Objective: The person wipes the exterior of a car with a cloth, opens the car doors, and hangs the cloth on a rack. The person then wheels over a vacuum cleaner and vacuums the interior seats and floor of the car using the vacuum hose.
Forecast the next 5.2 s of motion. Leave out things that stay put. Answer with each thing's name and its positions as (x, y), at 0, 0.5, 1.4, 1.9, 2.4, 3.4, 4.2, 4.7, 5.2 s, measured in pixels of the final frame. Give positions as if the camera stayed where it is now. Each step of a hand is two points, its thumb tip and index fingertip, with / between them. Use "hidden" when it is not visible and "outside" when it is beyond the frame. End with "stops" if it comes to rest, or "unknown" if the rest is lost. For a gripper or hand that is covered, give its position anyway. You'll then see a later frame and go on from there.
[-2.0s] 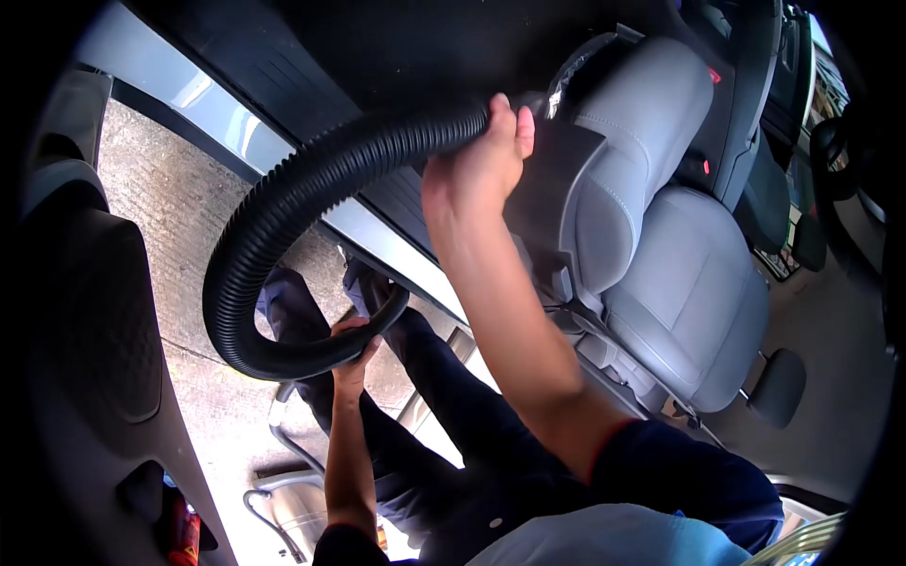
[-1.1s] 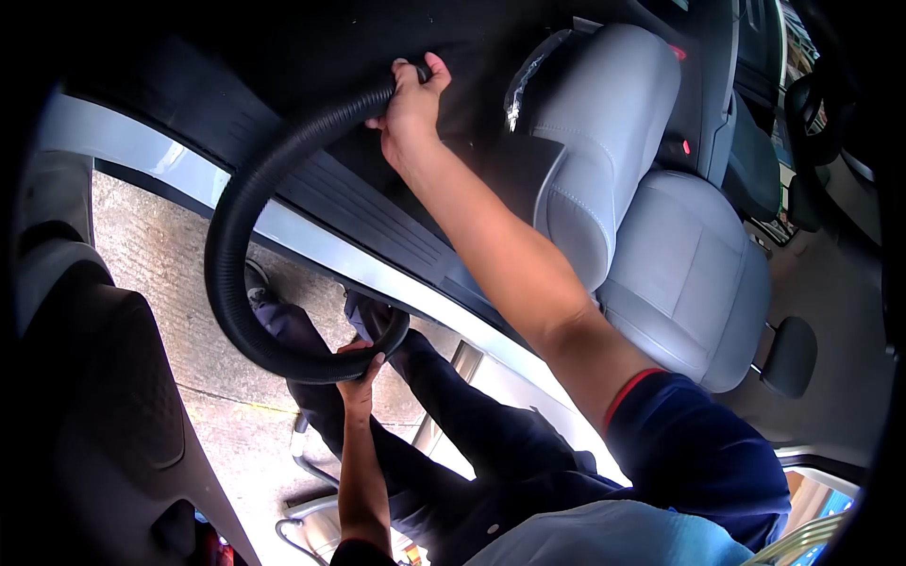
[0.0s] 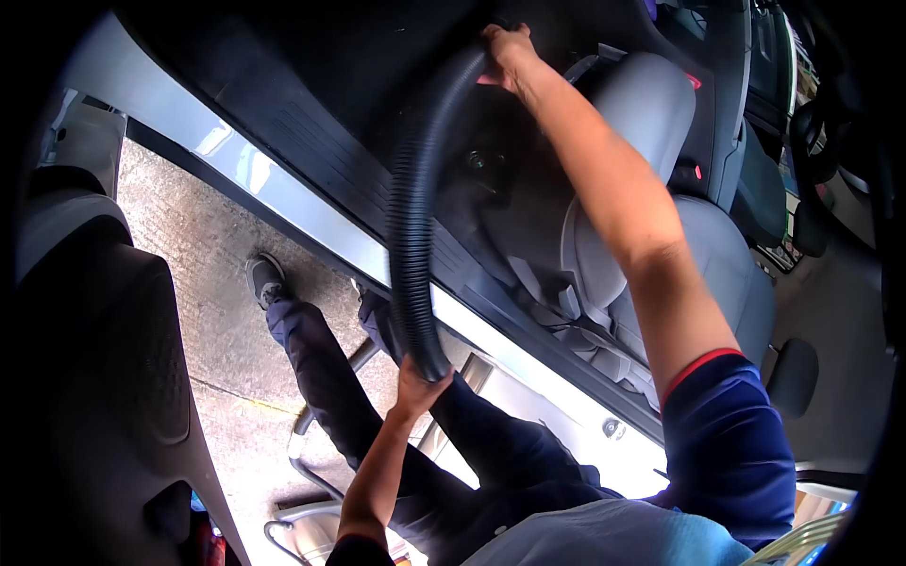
black ribbed vacuum hose: (412, 198) (573, 230) (576, 271) (567, 294) (589, 317) (543, 243) (564, 301) (489, 264) (454, 292)
left hand: (451, 369)/(437, 354) (468, 363)/(457, 349) (479, 411)/(477, 392) (512, 429)/(505, 413) (491, 449)/(474, 433) (486, 416)/(460, 404) (517, 445)/(504, 428) (492, 427)/(468, 413) (503, 426)/(478, 408)
right hand: (478, 26)/(515, 24) (508, 49)/(516, 50) (536, 90)/(542, 58) (551, 124)/(545, 96) (565, 136)/(555, 99) outside (421, 129)/(397, 60) (379, 3)/outside (352, 32)/outside

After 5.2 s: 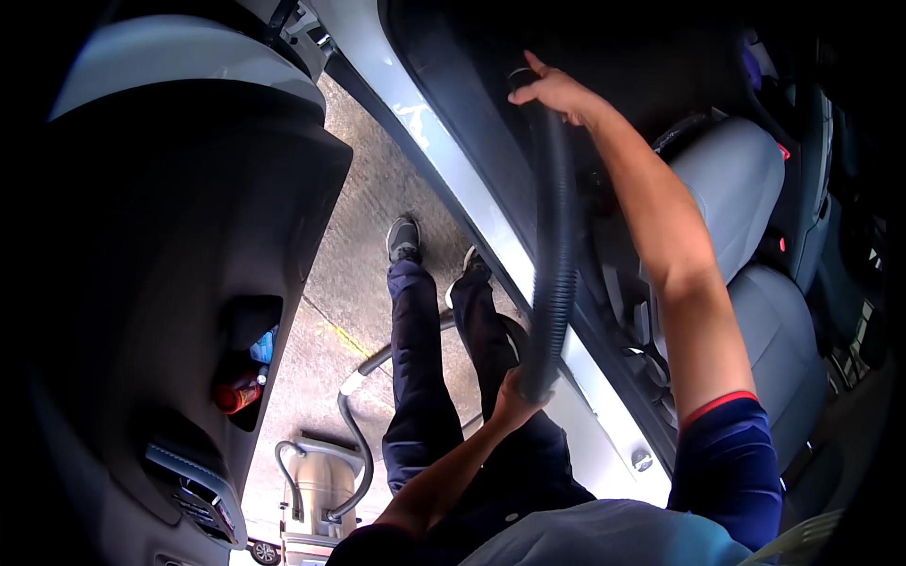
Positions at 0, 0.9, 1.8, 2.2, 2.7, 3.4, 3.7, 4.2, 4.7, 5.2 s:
black ribbed vacuum hose: (556, 248) (584, 215) (568, 235) (607, 240) (565, 181) (551, 154) (621, 261) (628, 357) (621, 375) (605, 422)
left hand: (553, 397)/(539, 373) (568, 383)/(550, 358) (569, 385)/(548, 359) (573, 387)/(555, 362) (564, 341)/(542, 319) (566, 313)/(557, 288) (596, 410)/(596, 384) (611, 453)/(605, 429) (607, 438)/(597, 416) (482, 400)/(471, 388)
right hand: (528, 58)/(549, 29) (540, 15)/outside (529, 57)/(545, 32) (547, 76)/(557, 50) (539, 10)/(543, 4) outside (537, 108)/(540, 78) (587, 252)/(590, 214) (568, 276)/(562, 234) (603, 324)/(611, 290)

